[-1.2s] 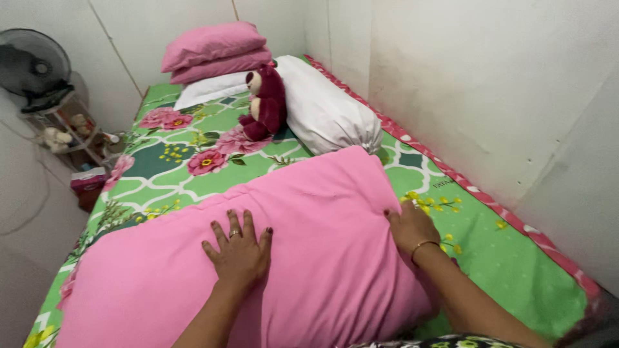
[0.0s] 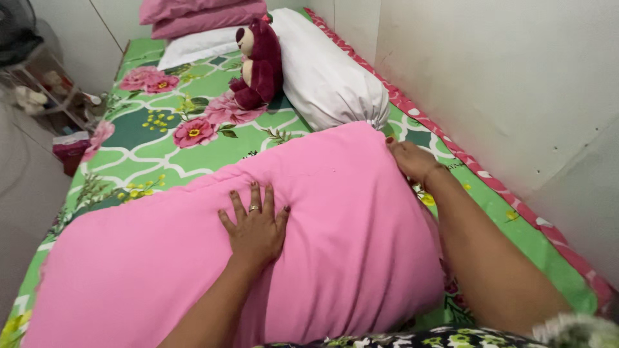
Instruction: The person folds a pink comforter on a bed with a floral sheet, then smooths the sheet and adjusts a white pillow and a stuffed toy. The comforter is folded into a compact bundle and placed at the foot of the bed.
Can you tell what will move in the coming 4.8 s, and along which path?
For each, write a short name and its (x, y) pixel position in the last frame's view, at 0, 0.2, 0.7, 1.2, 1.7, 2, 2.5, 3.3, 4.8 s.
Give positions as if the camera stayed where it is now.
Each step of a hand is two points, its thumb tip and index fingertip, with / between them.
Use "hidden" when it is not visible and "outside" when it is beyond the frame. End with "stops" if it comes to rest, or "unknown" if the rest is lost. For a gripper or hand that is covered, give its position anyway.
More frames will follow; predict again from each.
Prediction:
folded pink comforter: (247, 249) (234, 252) (237, 271) (252, 259) (269, 248) (256, 251) (227, 265) (242, 245) (268, 244)
left hand: (287, 211)/(267, 186) (285, 212)/(268, 186) (122, 269)/(67, 271) (47, 280)/(68, 277) (96, 303)/(87, 329) (82, 299)/(98, 295) (115, 273)/(110, 246) (140, 274)/(128, 244) (381, 227)/(361, 195)
right hand: (388, 140)/(392, 148) (366, 193)/(381, 157) (378, 194)/(399, 171) (391, 193)/(414, 186) (299, 188)/(316, 157) (154, 324)/(147, 277) (132, 268)/(125, 237) (323, 197)/(341, 174) (457, 225)/(460, 230)

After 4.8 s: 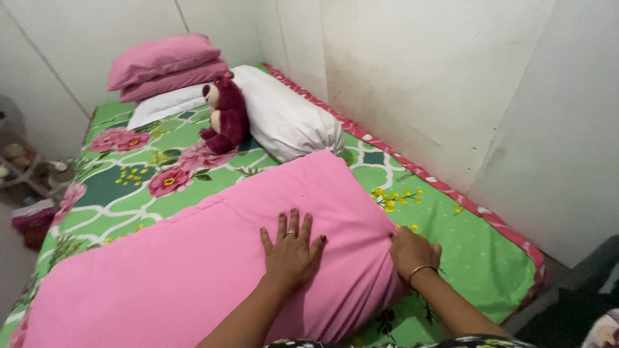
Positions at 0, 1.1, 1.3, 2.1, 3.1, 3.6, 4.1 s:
folded pink comforter: (222, 268) (235, 265) (228, 266) (195, 282) (210, 265) (238, 254) (216, 250)
left hand: (323, 238)/(306, 213) (62, 346)/outside outside outside (172, 320)/(144, 302) outside outside
right hand: (393, 232)/(398, 237) outside/(115, 332) outside/(66, 346) outside/(87, 323) (303, 304)/(307, 271) (271, 295)/(293, 256) (116, 335)/(145, 278)

